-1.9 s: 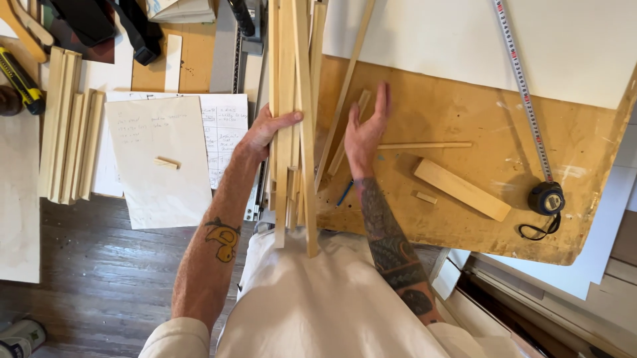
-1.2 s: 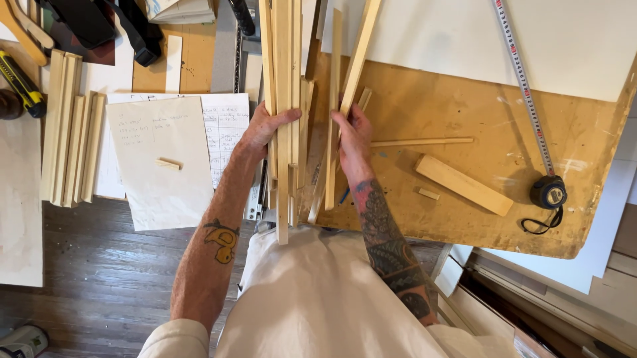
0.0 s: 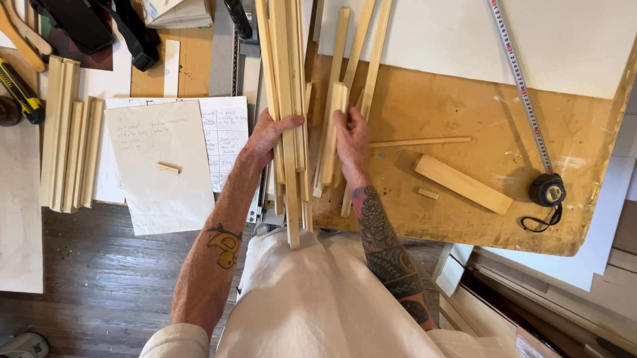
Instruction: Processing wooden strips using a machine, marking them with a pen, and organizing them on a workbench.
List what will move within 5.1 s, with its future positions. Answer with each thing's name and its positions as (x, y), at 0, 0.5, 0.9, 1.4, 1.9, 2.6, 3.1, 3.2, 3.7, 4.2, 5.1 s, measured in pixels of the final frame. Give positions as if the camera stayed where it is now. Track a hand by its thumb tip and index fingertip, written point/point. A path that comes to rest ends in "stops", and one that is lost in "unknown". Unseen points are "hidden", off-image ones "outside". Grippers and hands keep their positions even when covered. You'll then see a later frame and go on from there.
bundle of long wooden strips: (288, 119) (293, 119) (287, 122) (295, 124) (290, 122) (293, 121) (305, 121) (295, 118) (299, 118) (303, 118) (305, 117)
left hand: (291, 125)/(281, 112) (317, 127)/(306, 109) (306, 131)/(300, 119) (296, 136)/(287, 122) (306, 130)/(296, 121) (300, 136)/(289, 122) (310, 132)/(296, 119) (301, 126)/(290, 117) (302, 130)/(292, 125) (306, 115)/(302, 106) (310, 108)/(308, 93)
right hand: (334, 111)/(341, 107) (306, 107)/(316, 99) (327, 106)/(342, 103) (320, 96)/(326, 91) (331, 108)/(341, 105) (324, 104)/(326, 100) (311, 99)/(324, 92) (320, 99)/(335, 92) (307, 94)/(316, 86) (316, 116)/(331, 112) (323, 135)/(347, 129)

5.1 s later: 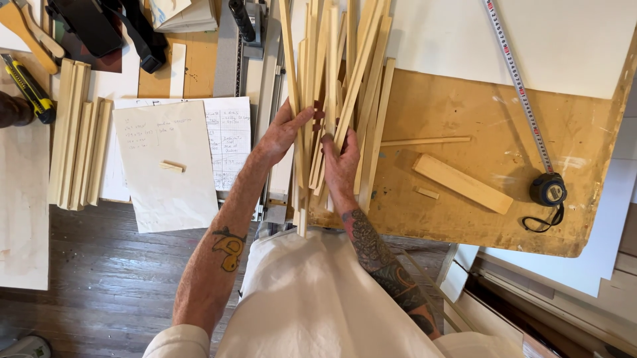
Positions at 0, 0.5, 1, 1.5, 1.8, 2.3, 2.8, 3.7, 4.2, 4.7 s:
bundle of long wooden strips: (309, 117) (305, 118) (301, 118) (265, 111) (238, 126) (337, 116) (357, 115) (343, 119) (324, 131) (325, 129)
thin wooden stick: (419, 141) (419, 141) (419, 141) (419, 141) (419, 141) (419, 141) (419, 141) (419, 141) (419, 141) (456, 122)
left hand: (313, 108)/(311, 94) (314, 114)/(310, 93) (308, 109)/(306, 94) (277, 121)/(278, 98) (247, 134)/(248, 111) (269, 150)/(269, 138) (326, 152)/(321, 134) (359, 124)/(342, 127) (329, 137)/(316, 134) (342, 140)/(318, 132)
right hand: (326, 134)/(349, 129) (306, 134)/(325, 117) (329, 138)/(335, 124) (284, 152)/(292, 133) (255, 177)/(261, 156) (361, 143)/(365, 135) (370, 144)/(388, 138) (336, 136)/(346, 138) (315, 169)/(341, 129) (404, 143)/(402, 136)

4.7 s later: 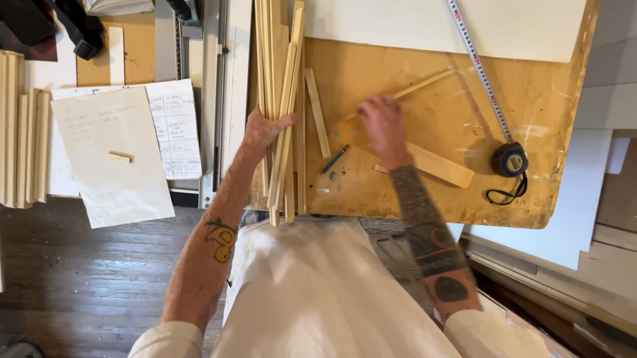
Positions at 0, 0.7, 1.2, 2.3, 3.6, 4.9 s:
bundle of long wooden strips: (279, 109) (260, 117) (246, 115) (266, 112) (256, 112) (277, 113)
dark blue pen: (334, 159) (366, 162) (376, 160) stops
thin wooden stick: (406, 92) (439, 104) stops
short wooden strip: (317, 112) (317, 112) (298, 103) (342, 113) (342, 113) hidden
left hand: (295, 119)/(274, 113) (272, 118)/(265, 118) (242, 123)/(244, 117) (282, 125)/(281, 115) (270, 129)/(265, 118) (279, 132)/(275, 121)
right hand: (361, 119)/(358, 112) (354, 161)/(362, 151) (296, 140)/(307, 122) (241, 151)/(277, 122) (322, 124)/(336, 96) (321, 136)/(329, 117)

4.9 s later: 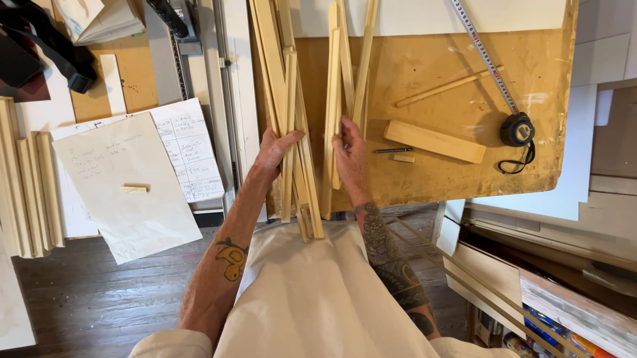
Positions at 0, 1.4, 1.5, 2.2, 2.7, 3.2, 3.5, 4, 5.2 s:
bundle of long wooden strips: (287, 119) (280, 117) (280, 118) (281, 119) (284, 118) (278, 115) (275, 117) (289, 115) (275, 108)
left hand: (293, 138)/(285, 128) (289, 139)/(281, 127) (287, 141)/(279, 131) (293, 137)/(285, 128) (289, 135)/(283, 127) (300, 124)/(292, 117) (297, 126)/(287, 119) (302, 124)/(286, 120) (292, 112)/(285, 111)
right hand: (338, 136)/(342, 116) (322, 137)/(338, 116) (320, 138)/(337, 119) (340, 131)/(363, 111) (310, 148)/(321, 135) (334, 131)/(348, 117) (334, 133)/(337, 97) (292, 157)/(311, 128) (328, 124)/(342, 101)

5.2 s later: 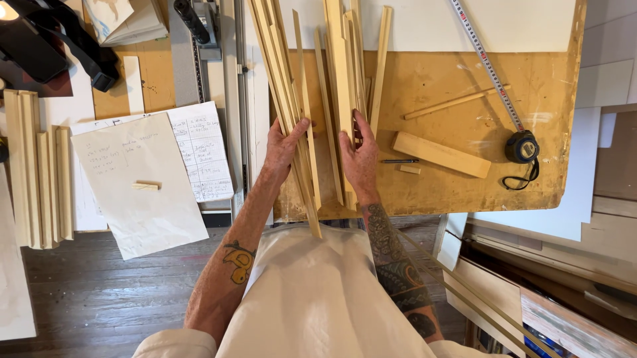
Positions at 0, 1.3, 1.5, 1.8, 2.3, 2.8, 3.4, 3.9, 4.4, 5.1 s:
bundle of long wooden strips: (291, 114) (304, 120) (296, 118) (295, 119) (303, 121) (301, 123) (292, 127) (284, 125) (306, 125) (317, 87)
left hand: (307, 119)/(300, 118) (313, 119)/(304, 122) (312, 119)/(305, 122) (311, 118)/(311, 105) (309, 112)/(322, 106) (317, 122)/(313, 123) (303, 128)/(293, 125) (297, 126)/(299, 112) (300, 140)/(296, 122) (308, 132)/(285, 108)
right hand: (342, 132)/(356, 110) (318, 150)/(337, 134) (332, 146)/(344, 129) (341, 133)/(348, 115) (316, 149)/(322, 136) (316, 149)/(317, 145) (310, 153)/(316, 145) (320, 148)/(324, 123) (326, 153)/(332, 141) (329, 162)/(326, 154)

